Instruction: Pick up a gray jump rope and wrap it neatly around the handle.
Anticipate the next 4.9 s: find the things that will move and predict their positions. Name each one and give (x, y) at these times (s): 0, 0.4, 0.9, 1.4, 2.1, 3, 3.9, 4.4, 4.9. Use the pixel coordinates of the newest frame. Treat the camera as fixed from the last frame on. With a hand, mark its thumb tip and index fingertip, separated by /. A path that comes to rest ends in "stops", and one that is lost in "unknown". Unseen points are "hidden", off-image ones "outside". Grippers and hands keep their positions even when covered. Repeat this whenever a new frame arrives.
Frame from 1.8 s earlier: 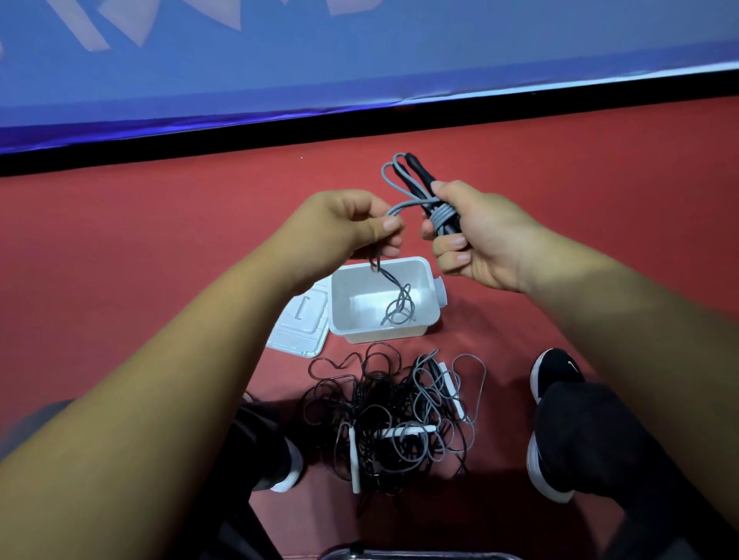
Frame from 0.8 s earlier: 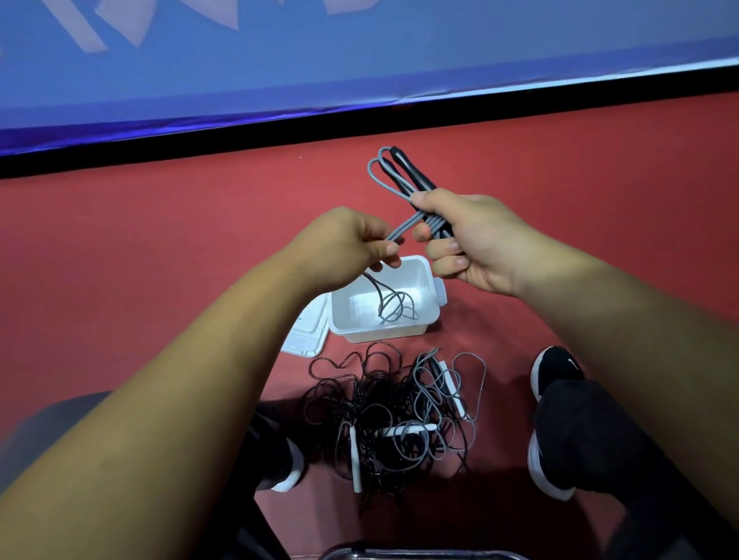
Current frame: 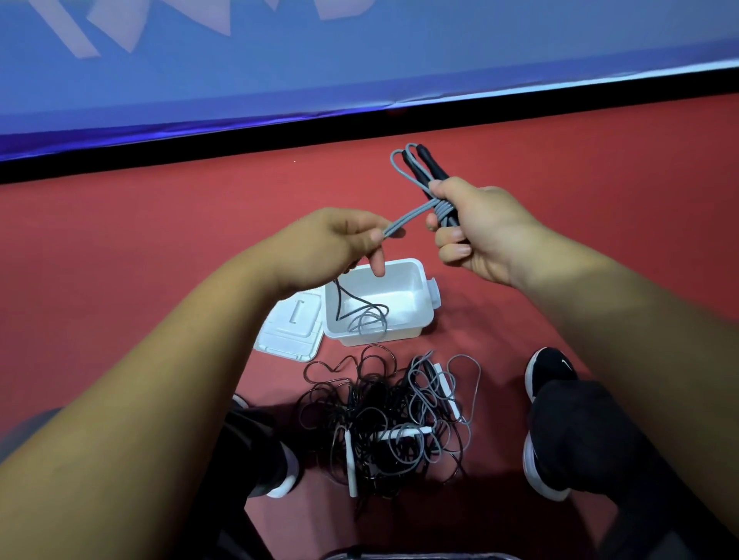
gray jump rope with black handles: (443, 209) (412, 229) (402, 317) (422, 248) (426, 218) (421, 217) (416, 222) (403, 284) (414, 275)
left hand: (381, 231)/(399, 238) (355, 259)/(357, 271) (371, 247)/(373, 239) (381, 266)/(399, 254) (384, 232)/(382, 241) (374, 236)/(362, 267) (372, 248)/(369, 263) (384, 250)/(395, 249) (387, 243)/(398, 240)
right hand: (431, 190)/(431, 203) (393, 213)/(402, 228) (392, 325)/(381, 339) (413, 267)/(420, 276) (413, 181)/(416, 215) (406, 197)/(408, 213) (392, 199)/(402, 213) (403, 318)/(400, 311) (406, 301)/(414, 299)

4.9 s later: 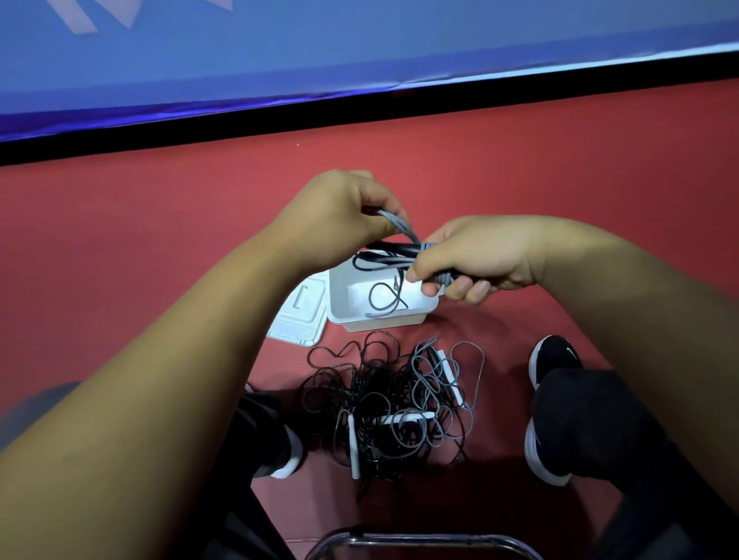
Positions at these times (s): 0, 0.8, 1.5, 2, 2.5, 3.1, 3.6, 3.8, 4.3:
gray jump rope with black handles: (423, 257) (430, 211) (430, 210) (423, 246) (427, 263) (433, 221) (448, 205) (443, 207) (433, 240)
left hand: (396, 224)/(406, 221) (386, 200)/(387, 222) (387, 240)/(378, 256) (367, 235)/(379, 234) (386, 220)/(386, 209) (378, 229)/(387, 239) (393, 211)/(401, 229) (391, 225)/(400, 234) (379, 238)/(390, 250)
right hand: (413, 284)/(422, 282) (418, 170)/(418, 211) (414, 184)/(420, 207) (401, 224)/(390, 264) (402, 247)/(405, 268) (417, 188)/(417, 220) (433, 177)/(436, 203) (426, 182)/(431, 209) (412, 220)/(408, 255)

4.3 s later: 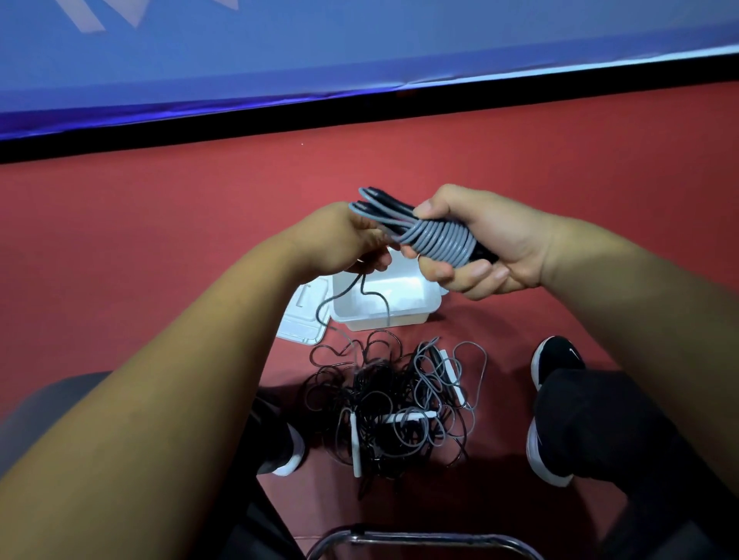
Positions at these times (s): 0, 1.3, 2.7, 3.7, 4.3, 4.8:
gray jump rope with black handles: (438, 239) (438, 229) (442, 247) (438, 249) (444, 229) (447, 225)
left hand: (384, 237)/(395, 249) (392, 239)/(390, 254) (400, 242)/(405, 233) (382, 238)/(394, 221) (407, 225)/(393, 236) (394, 204)/(400, 221)
right hand: (417, 218)/(413, 253) (418, 188)/(420, 226) (414, 219)/(410, 256) (416, 210)/(418, 241) (421, 191)/(423, 222) (424, 187)/(423, 218)

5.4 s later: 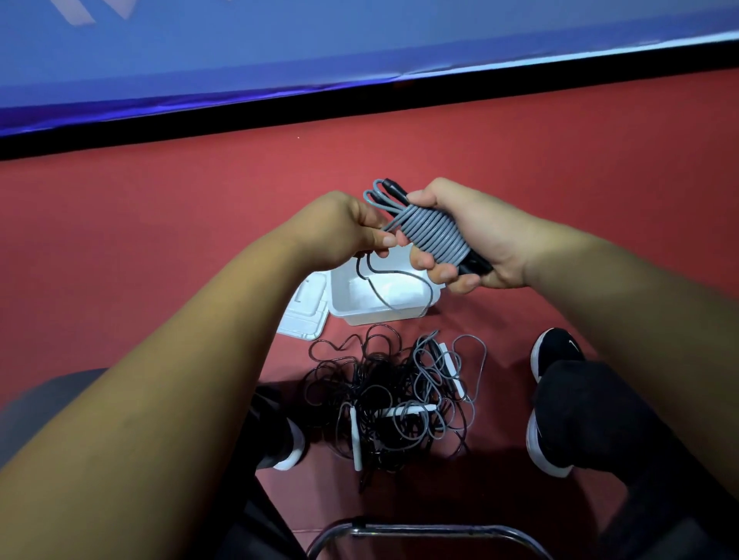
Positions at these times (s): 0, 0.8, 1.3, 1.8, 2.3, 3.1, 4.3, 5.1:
gray jump rope with black handles: (433, 232) (449, 269) (441, 225) (458, 202) (443, 234) (444, 239) (447, 223) (441, 293)
left hand: (395, 242)/(396, 245) (386, 241)/(390, 236) (396, 232)/(378, 245) (394, 175)/(407, 202) (398, 236)/(393, 246) (391, 214)/(397, 215) (387, 223)/(394, 222) (393, 230)/(404, 227)
right hand: (412, 199)/(401, 242) (419, 236)/(428, 264) (420, 177)/(415, 219) (442, 162)/(429, 195) (411, 198)/(410, 252) (422, 200)/(416, 225) (420, 180)/(412, 231) (388, 266)/(391, 309)

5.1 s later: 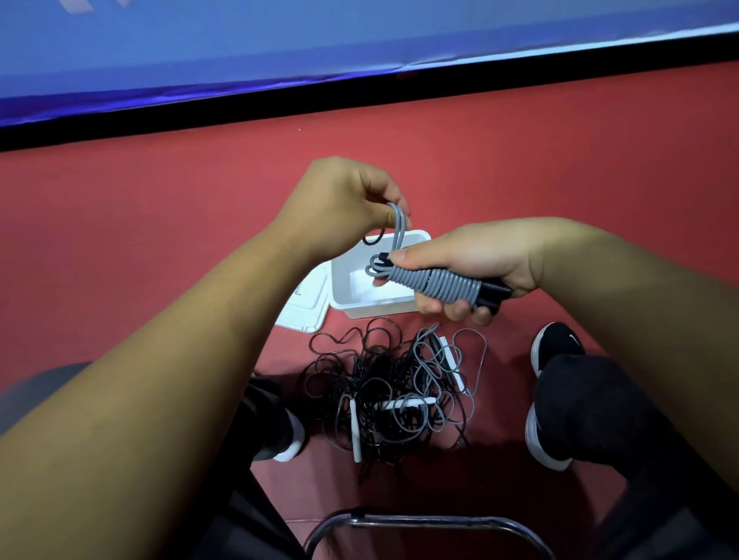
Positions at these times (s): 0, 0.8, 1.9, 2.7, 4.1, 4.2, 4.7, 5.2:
gray jump rope with black handles: (441, 284) (437, 227) (417, 208) (435, 238) (438, 235) (439, 234) (445, 219) (443, 212)
left hand: (393, 220)/(405, 217) (397, 229)/(362, 216) (362, 211)/(362, 199) (384, 207)/(399, 197) (399, 198)/(409, 189) (397, 190)/(404, 185) (413, 179)/(415, 191) (382, 210)/(392, 201)
right hand: (388, 257)/(391, 300) (412, 172)/(401, 213) (390, 198)/(409, 231) (414, 185)/(405, 222) (412, 187)/(403, 228) (408, 186)/(401, 224) (414, 219)/(436, 241) (434, 220)/(449, 218)

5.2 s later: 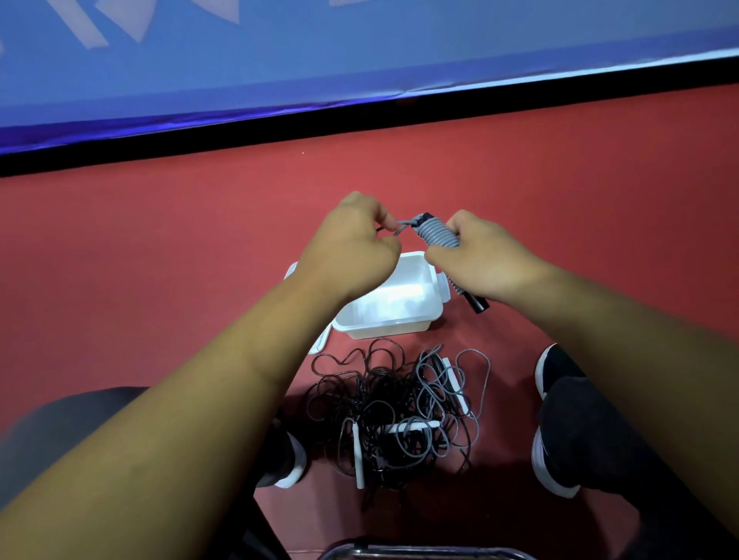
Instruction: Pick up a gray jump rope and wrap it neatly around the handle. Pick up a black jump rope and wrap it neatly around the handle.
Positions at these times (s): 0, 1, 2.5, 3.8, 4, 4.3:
gray jump rope with black handles: (442, 240) (435, 231) (387, 265) (362, 307) stops
left hand: (383, 239)/(393, 231) (399, 210)/(402, 228) (343, 258)/(349, 253) (323, 300)/(330, 300) (322, 324)/(328, 328) (346, 380)/(352, 363)
right hand: (434, 248)/(448, 246) (413, 246)/(433, 230) (374, 262)/(385, 259) (388, 297)/(385, 301) (386, 308)/(383, 315) (394, 362)/(395, 375)

